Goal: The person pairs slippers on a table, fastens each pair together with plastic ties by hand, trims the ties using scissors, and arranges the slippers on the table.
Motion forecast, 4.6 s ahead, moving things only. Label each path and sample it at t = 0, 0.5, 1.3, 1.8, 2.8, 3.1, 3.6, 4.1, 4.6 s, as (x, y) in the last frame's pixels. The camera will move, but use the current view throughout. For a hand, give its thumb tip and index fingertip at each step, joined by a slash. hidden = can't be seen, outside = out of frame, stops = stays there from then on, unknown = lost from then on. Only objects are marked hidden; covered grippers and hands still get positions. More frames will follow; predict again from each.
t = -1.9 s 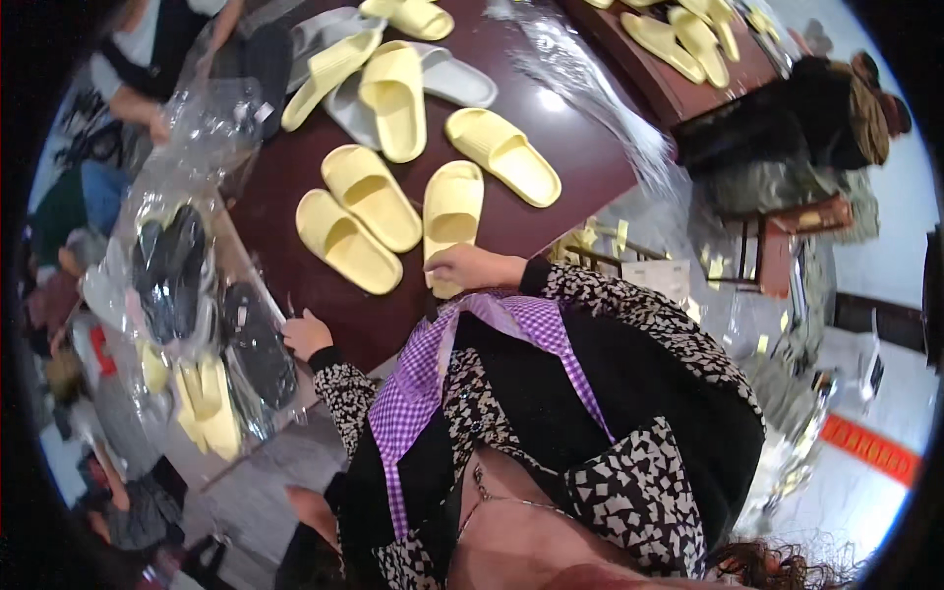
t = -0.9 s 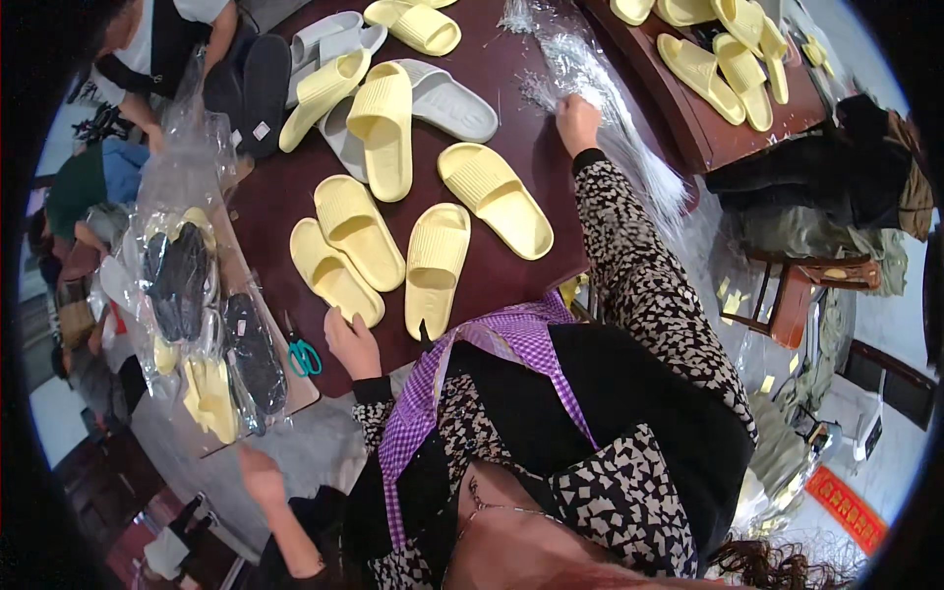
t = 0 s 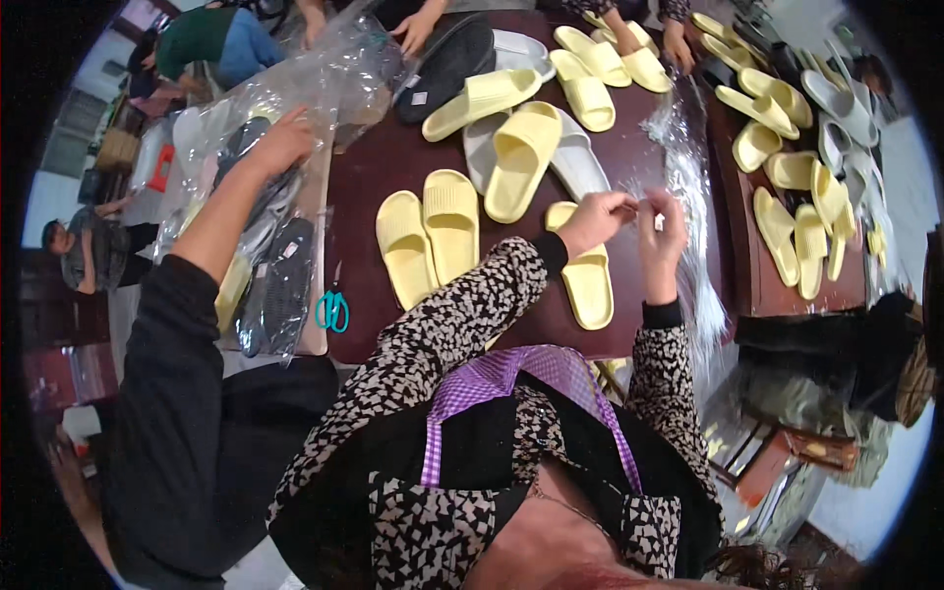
thin clear plastic tie: (637, 202) (635, 200) (549, 262) (486, 307) (629, 313) (623, 301) (589, 299) (503, 320) (542, 339)
left hand: (633, 212)/(637, 204) (626, 196)/(630, 196) (424, 159)/(427, 159) (442, 280)/(450, 282) (536, 237)/(526, 235) (538, 218)/(536, 220) (378, 307)/(379, 310) (484, 338)/(489, 316) (536, 358)/(545, 360)
right hand: (648, 205)/(650, 195) (643, 214)/(653, 195) (671, 232)/(680, 218) (523, 281)/(503, 286) (611, 335)/(599, 334) (603, 333)/(592, 334) (590, 309)/(576, 306) (531, 278)/(512, 275) (582, 280)/(561, 271)

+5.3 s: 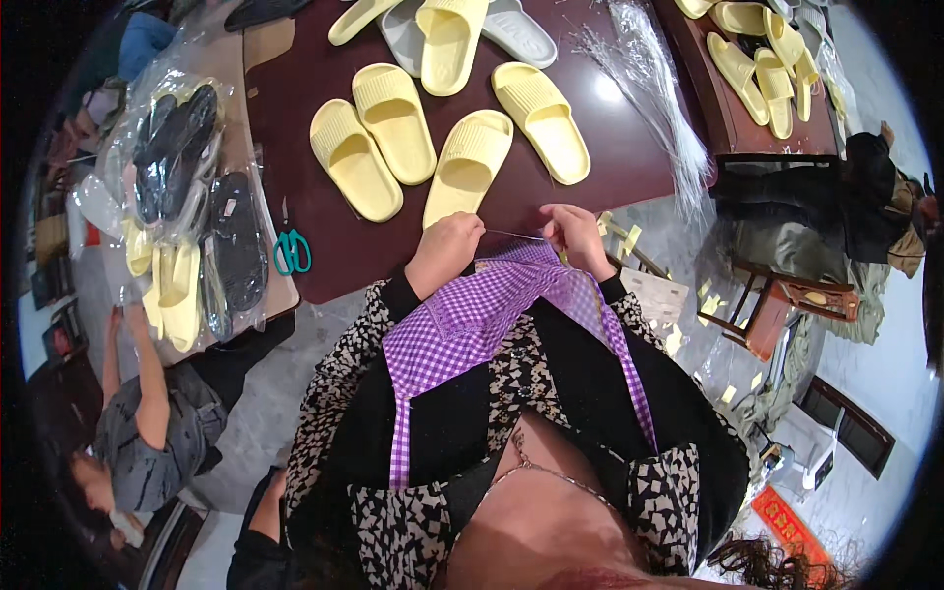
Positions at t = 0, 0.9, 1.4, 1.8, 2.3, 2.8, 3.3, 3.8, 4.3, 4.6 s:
yellow slipper: (541, 121) (538, 112) (539, 114) (538, 119) (540, 132) (551, 145) (550, 164) (545, 173) (551, 167) (552, 162)
thin clear plastic tie: (512, 235) (513, 165) (515, 156) (514, 149) (515, 166) stops
left hand: (481, 229)/(476, 228) (481, 189)/(474, 191) (462, 181)/(458, 188) (471, 186)/(465, 190) (475, 194)/(471, 193) (468, 193)/(466, 196) (480, 176)/(479, 180) (485, 178)/(486, 178) (482, 178)/(484, 178) (473, 176)/(481, 174)
right hand: (556, 210)/(543, 211) (540, 121)/(535, 127) (564, 115)/(555, 117) (536, 73)/(546, 76) (537, 79)/(546, 80) (572, 74)/(569, 77) (502, 98)/(503, 105) (491, 118)/(499, 117) (503, 100)/(508, 106) (509, 90)/(513, 101)

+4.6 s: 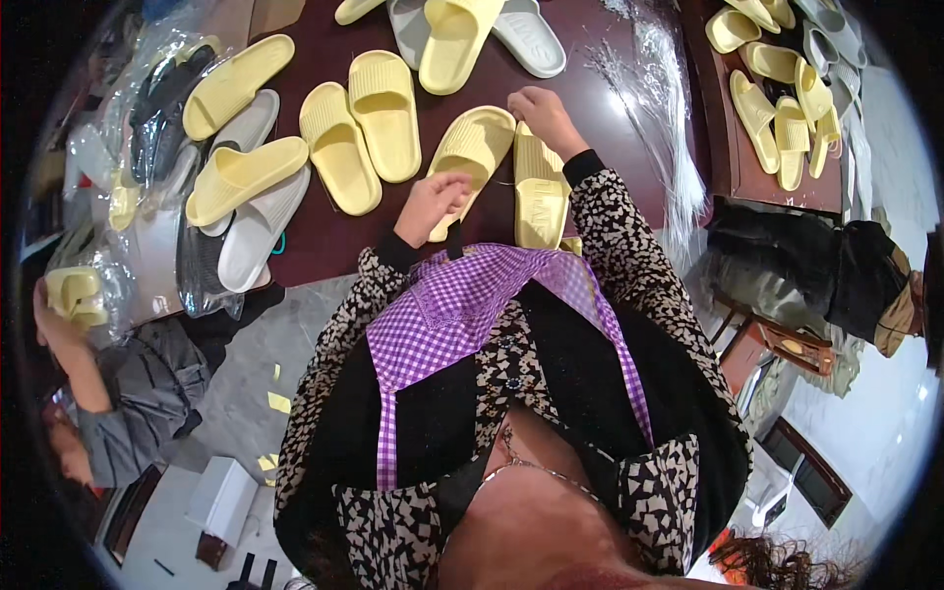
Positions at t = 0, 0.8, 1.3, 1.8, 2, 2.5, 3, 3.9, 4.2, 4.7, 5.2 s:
yellow slipper: (468, 165) (459, 181) (460, 186) (459, 189) (455, 186) (460, 187) (461, 182) (460, 174) (457, 173) (472, 162) (523, 158)
yellow slipper: (540, 186) (525, 192) (526, 192) (526, 196) (525, 192) (529, 195) (529, 188) (536, 171) (525, 159) (531, 154) (575, 138)
thin clear plastic tie: (504, 183) (489, 109) (494, 111) (494, 118) (491, 116) (492, 118) (490, 118) hidden hidden hidden hidden
left hand: (459, 183)/(468, 182) (479, 114)/(482, 118) (489, 108)/(491, 113) (488, 116)/(490, 120) (486, 116)/(487, 120) (487, 118)/(488, 121) (485, 120)/(486, 121) (404, 117)/(399, 106) (445, 145)/(441, 137) (389, 185)/(387, 175) (362, 102)/(342, 81)
right hand: (512, 97)/(515, 109) (500, 107)/(493, 105) (503, 110)/(501, 109) (500, 116)/(498, 119) (498, 115)/(495, 119) (497, 118)/(497, 116) (495, 117)/(496, 109) (527, 204)/(534, 194) (476, 187)/(495, 174) (501, 154)/(513, 156) (558, 157)/(554, 149)

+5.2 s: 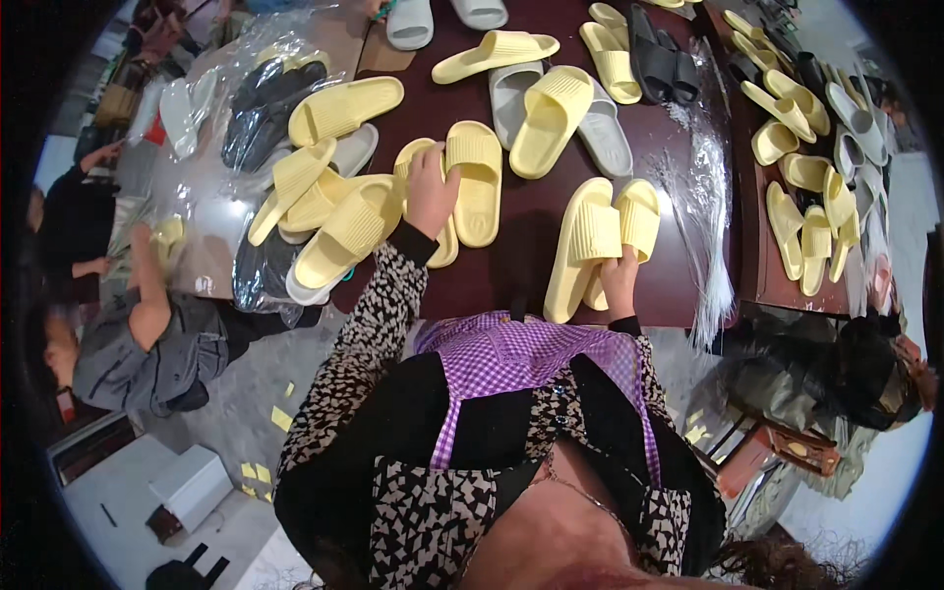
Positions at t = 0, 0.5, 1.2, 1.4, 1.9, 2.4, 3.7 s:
yellow slipper: (581, 248) (592, 255) (604, 261) (613, 260) (733, 262) (816, 230) hidden
yellow slipper: (628, 236) (646, 249) (654, 262) (668, 261) (772, 275) (835, 261) hidden
yellow slipper: (422, 199) (442, 231) stops
yellow slipper: (550, 119) (550, 119) (576, 39) (676, 70) (862, 183) (853, 181) hidden
yellow slipper: (494, 55) (487, 50) (542, 30) (616, 27) (793, 150) (859, 207) hidden
grey slipper: (605, 131) (605, 131) (605, 131) (605, 131) (605, 131) (605, 131) (591, 97)
grey slipper: (512, 100) (512, 100) (512, 100) (512, 100) (512, 100) (512, 100) (532, 96)
left hand: (457, 167)/(444, 144) (513, 87)/(497, 39) (527, 15)/(530, 11) (603, 0)/outside (804, 111)/(800, 106) (836, 170)/(840, 159) (459, 279)/(451, 265)
right hand: (611, 251)/(609, 243) (619, 267)/(622, 261) (626, 270)/(628, 264) (645, 268)/(647, 261) (760, 277)/(754, 276) (829, 245)/(825, 249) (540, 98)/(566, 99)

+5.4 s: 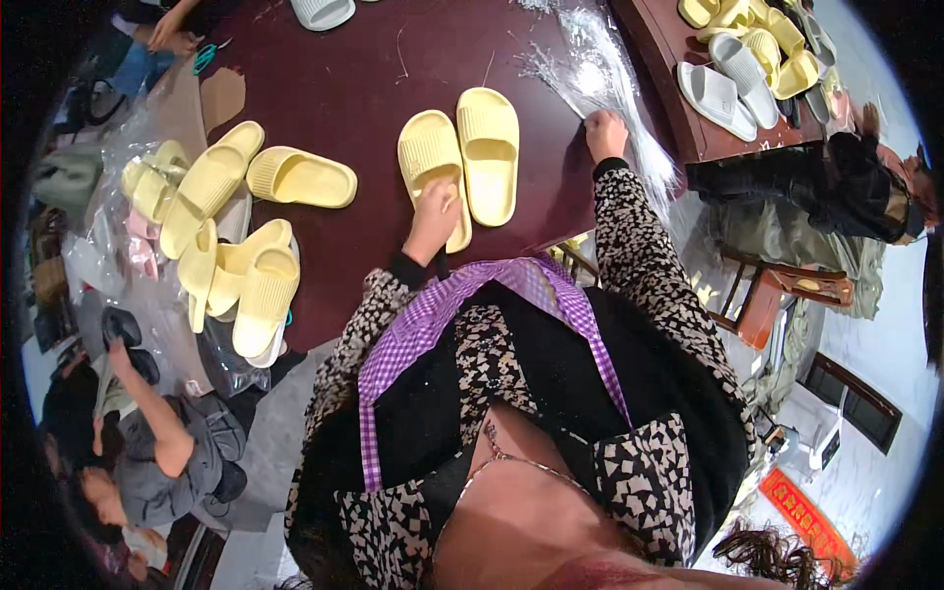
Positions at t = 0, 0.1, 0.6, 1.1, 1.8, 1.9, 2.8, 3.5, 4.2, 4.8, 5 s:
black slipper: hidden hidden (271, 155) (271, 155) (271, 155) (271, 155) (271, 155) (271, 155) (266, 163) (331, 103) (373, 88)
black slipper: hidden hidden (327, 171) (327, 171) (327, 171) (327, 171) (327, 171) (327, 171) (333, 147) (411, 107) (448, 89)
thin clear plastic tie: hidden hidden hidden (579, 116) (552, 101) (553, 99) (447, 180) (467, 176) (396, 193) hidden hidden
left hand: (455, 197)/(449, 185) (432, 213)/(429, 200) (411, 210)/(409, 199) (526, 145)/(527, 134) (560, 109)/(560, 116) (557, 106)/(560, 116) (448, 192)/(452, 199) (431, 222)/(429, 210) (331, 171)/(313, 159) (370, 98)/(363, 92) (413, 102)/(398, 94)
right hand: (590, 118)/(592, 118) (592, 118)/(592, 118) (607, 113)/(607, 116) (595, 113)/(598, 113) (569, 116)/(568, 96) (564, 113)/(562, 92) (456, 152)/(448, 155) (508, 140)/(495, 148) (453, 188)/(452, 193) (411, 160)/(413, 131) (409, 139)/(426, 121)

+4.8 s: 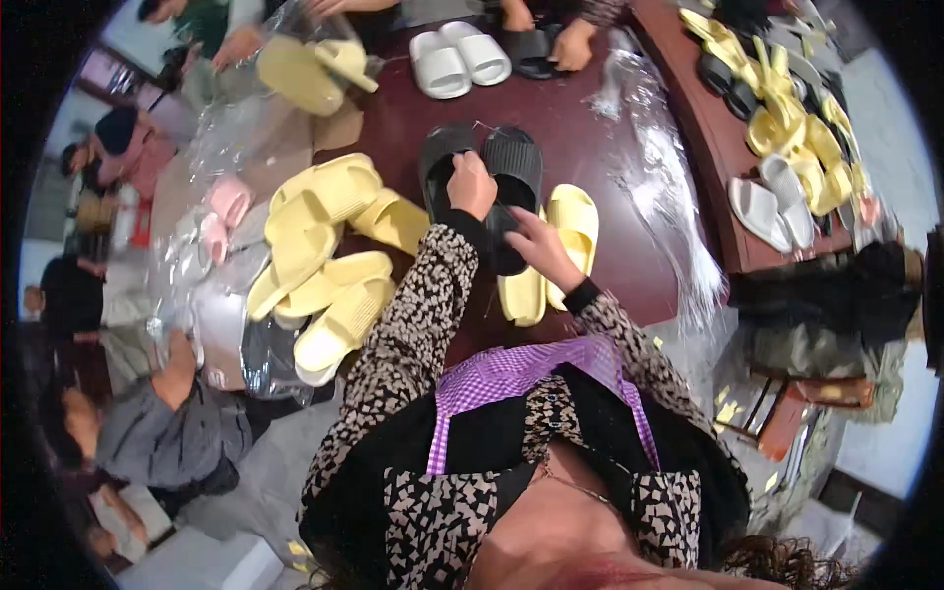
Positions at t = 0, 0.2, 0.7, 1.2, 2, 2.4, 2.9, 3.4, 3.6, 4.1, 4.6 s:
black slipper: (444, 170) (482, 168) (588, 163) (751, 92) (705, 89) stops
black slipper: (510, 192) (542, 183) (652, 151) (788, 111) (733, 133) stops
thin clear plastic tie: hidden hidden hidden hidden hidden hidden hidden hidden hidden (475, 274) (444, 257)
left hand: (476, 176)/(470, 168) (513, 188)/(500, 178) (651, 169)/(658, 143) (550, 285)/(556, 274) (422, 323)/(431, 207) outside/(521, 433) outside/(346, 524) outside/(189, 450) (449, 307)/(454, 273) (476, 278)/(479, 274) (459, 282)/(463, 284)
right hand: (508, 236)/(512, 213) (508, 219)/(522, 206) (646, 154)/(648, 161) (793, 106)/(793, 98) (537, 278)/(531, 286) (591, 213)/(573, 225) unknown

